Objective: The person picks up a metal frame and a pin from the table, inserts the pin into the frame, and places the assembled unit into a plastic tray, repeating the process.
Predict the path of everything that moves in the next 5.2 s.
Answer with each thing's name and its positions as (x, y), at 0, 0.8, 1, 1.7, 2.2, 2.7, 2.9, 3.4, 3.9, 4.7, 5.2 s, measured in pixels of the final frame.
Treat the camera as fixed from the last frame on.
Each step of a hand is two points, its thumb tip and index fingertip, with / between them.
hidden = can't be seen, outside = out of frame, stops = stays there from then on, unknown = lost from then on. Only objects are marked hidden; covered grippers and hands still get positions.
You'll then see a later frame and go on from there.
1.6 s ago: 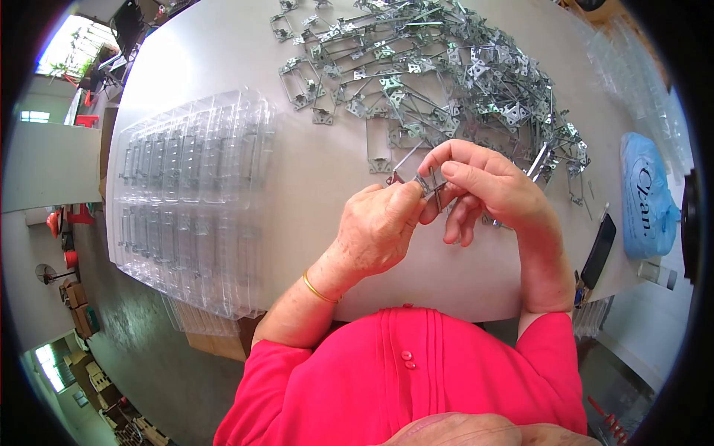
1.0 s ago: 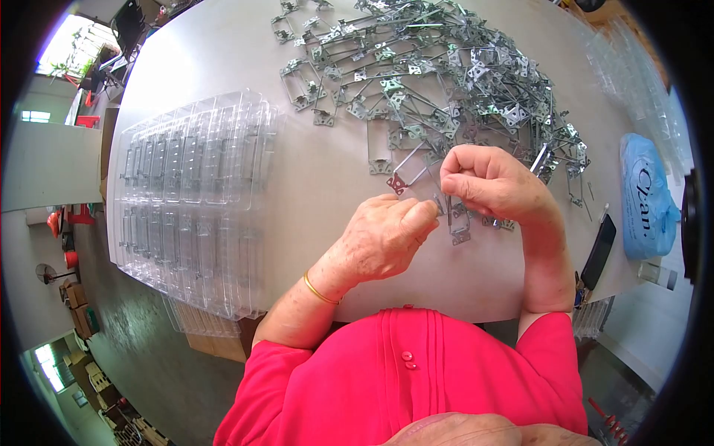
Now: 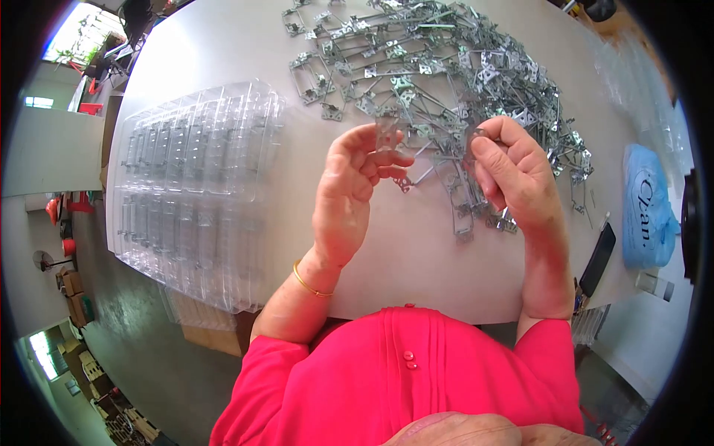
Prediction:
metal wire frame with end plates: (387, 145) (386, 155) (386, 161) (397, 186) (409, 179) (417, 181) (418, 175) (419, 174) (420, 172) (435, 189) (437, 194)
small metal pin: (477, 133) (429, 184) (426, 192) (463, 147) (443, 153) (441, 161) (444, 158) (444, 161) (444, 162) (448, 182) (449, 184)
left hand: (352, 156)/(391, 133) (364, 161)/(405, 134) (358, 158)/(402, 140) (372, 145)/(421, 165) (392, 158)/(428, 178) (402, 168)/(434, 177) (408, 175)/(429, 171) (411, 179)/(424, 168) (415, 183)/(423, 169) (432, 197)/(431, 179) (434, 204)/(436, 185)
right hand: (475, 145)/(471, 152) (421, 189)/(422, 193) (421, 200)/(420, 201) (492, 134)/(485, 124) (458, 163)/(459, 159) (455, 173)/(455, 184) (456, 172)/(458, 183) (457, 174)/(459, 186) (459, 173)/(459, 187) (455, 172)/(451, 179) (458, 173)/(453, 179)

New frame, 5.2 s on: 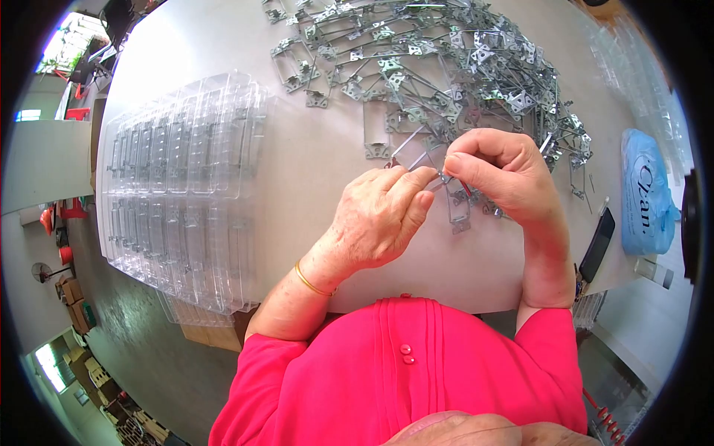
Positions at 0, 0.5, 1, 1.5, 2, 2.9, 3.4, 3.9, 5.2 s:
metal wire frame with end plates: (431, 183) (404, 176) (400, 169) (417, 169) (430, 188) (440, 210) (398, 172) (424, 172) (418, 193)
small metal pin: (444, 173) (484, 115) (438, 146) (442, 153) (464, 186) (475, 140) (433, 145) (430, 151) (455, 131)
left hand: (428, 194)/(429, 173) (389, 156)/(430, 174) (381, 153)/(422, 164) (410, 181)/(418, 162) (425, 198)/(428, 178) (424, 204)/(442, 211) (379, 155)/(419, 163) (418, 184)/(422, 163) (407, 171)/(439, 193)
right hand: (453, 160)/(448, 167) (504, 113)/(491, 128) (451, 154)/(445, 159) (453, 158)/(438, 150) (455, 149)/(449, 171) (477, 116)/(474, 132) (452, 155)/(454, 142) (447, 164)/(419, 155) (461, 141)/(459, 143)

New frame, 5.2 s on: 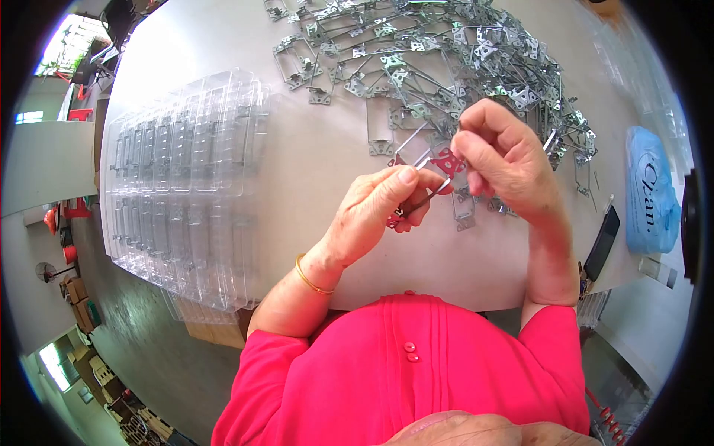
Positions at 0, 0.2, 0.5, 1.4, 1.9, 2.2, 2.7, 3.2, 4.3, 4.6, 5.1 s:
metal wire frame with end plates: (422, 190) (418, 186) (422, 180) (454, 160) (498, 207) (452, 228) (310, 319) (122, 179) (192, 144) (205, 144) (205, 144)
small metal pin: (459, 127) (456, 132) (450, 137) (501, 154) (544, 174) (530, 174) (506, 175) (481, 176) (487, 182) (481, 182) (587, 152)
left hand: (411, 167)/(443, 189) (405, 161)/(441, 183) (400, 151)/(443, 171) (398, 167)/(419, 164) (439, 262)/(446, 246) (392, 322)/(392, 308) (271, 366)/(266, 363) (114, 228)/(116, 227) (183, 169)/(185, 170) (186, 184)/(183, 184) (416, 256)/(398, 263)
right hand: (465, 137)/(463, 139) (458, 148)/(459, 143) (457, 149)/(461, 137) (510, 152)/(519, 143) (548, 172)/(563, 162) (539, 175)/(547, 160) (485, 194)/(492, 179) (479, 178)/(483, 165) (469, 187)/(471, 178) (478, 188)/(483, 176) (584, 167)/(573, 143)

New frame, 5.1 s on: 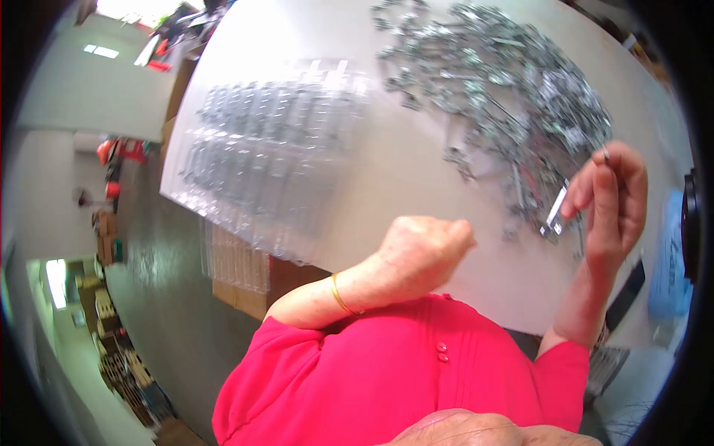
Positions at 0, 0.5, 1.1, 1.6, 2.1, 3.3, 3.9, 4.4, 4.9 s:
small metal pin: (606, 158) (620, 163) (629, 164) (628, 158) (628, 152) (511, 152) (504, 145) (530, 127) (514, 149)
metal wire frame with end plates: hidden (491, 114) (491, 114) (500, 108) (523, 118) (484, 188) (477, 175) (477, 178) (477, 185)
left hand: (468, 244)/(454, 244) (469, 166)/(462, 163) (484, 110)/(469, 125) (496, 102)/(490, 94) (518, 112)/(516, 110) (479, 187)/(483, 202) (469, 163)/(488, 181) (466, 158)/(483, 179) (471, 165)/(482, 186)
right hand: (603, 169)/(597, 153) (625, 177)/(615, 162) (636, 178)/(628, 166) unknown

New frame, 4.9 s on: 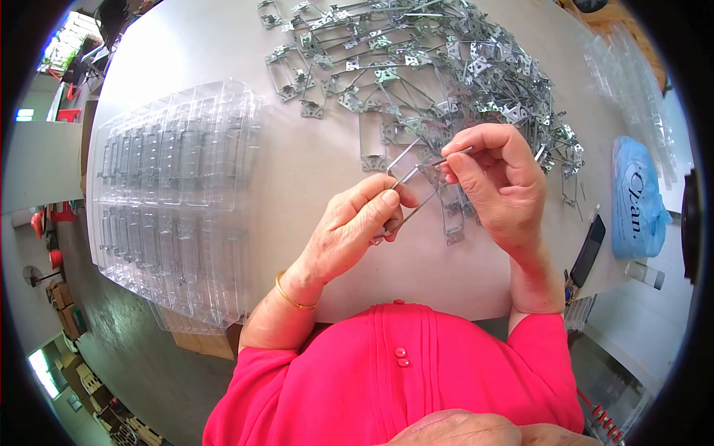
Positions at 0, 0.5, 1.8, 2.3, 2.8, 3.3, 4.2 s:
small metal pin: (448, 158) (434, 153) (473, 142) (433, 164) (433, 162) (460, 201) (436, 185)
metal wire frame with end plates: (406, 201) (405, 192) (404, 198) (391, 187) (410, 187) (421, 203) (418, 213)
left hand: (396, 189)/(413, 203) (396, 194)/(406, 198) (393, 200)/(405, 201) (377, 184)/(397, 191) (391, 202)/(398, 190) (401, 215)/(409, 204) (402, 217)/(406, 223)
right hand: (456, 160)/(463, 146) (452, 160)/(461, 151) (484, 130)/(475, 144) (444, 169)/(440, 182) (447, 167)/(426, 163) (454, 162)/(448, 183) (449, 180)/(454, 177)

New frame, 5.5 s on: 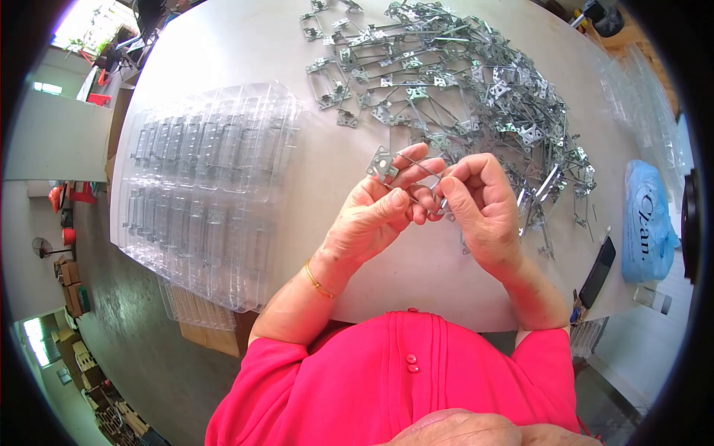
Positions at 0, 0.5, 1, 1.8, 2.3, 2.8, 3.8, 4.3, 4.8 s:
small metal pin: (440, 178) (460, 171) (441, 172) (443, 181) (447, 181) (447, 195) (445, 184) (447, 184) (453, 198)
metal wire frame with end plates: (411, 182) (404, 189) (409, 197) (418, 197) (423, 197) (427, 205) (414, 193) (421, 190) (433, 206)
left hand: (398, 190)/(422, 147) (378, 166)/(427, 168) (388, 167)/(433, 185) (413, 183)/(435, 188) (434, 206)/(433, 193) (439, 217)/(434, 203) (399, 174)/(432, 189) (413, 191)/(429, 198) (434, 218)/(431, 204)
right hand: (452, 185)/(454, 178) (470, 177)/(476, 167) (463, 181)/(473, 171) (456, 197)/(456, 201) (460, 196)/(454, 188) (455, 195)/(455, 203) (454, 185)/(452, 197) (455, 184)/(452, 193) (458, 178)/(451, 191)

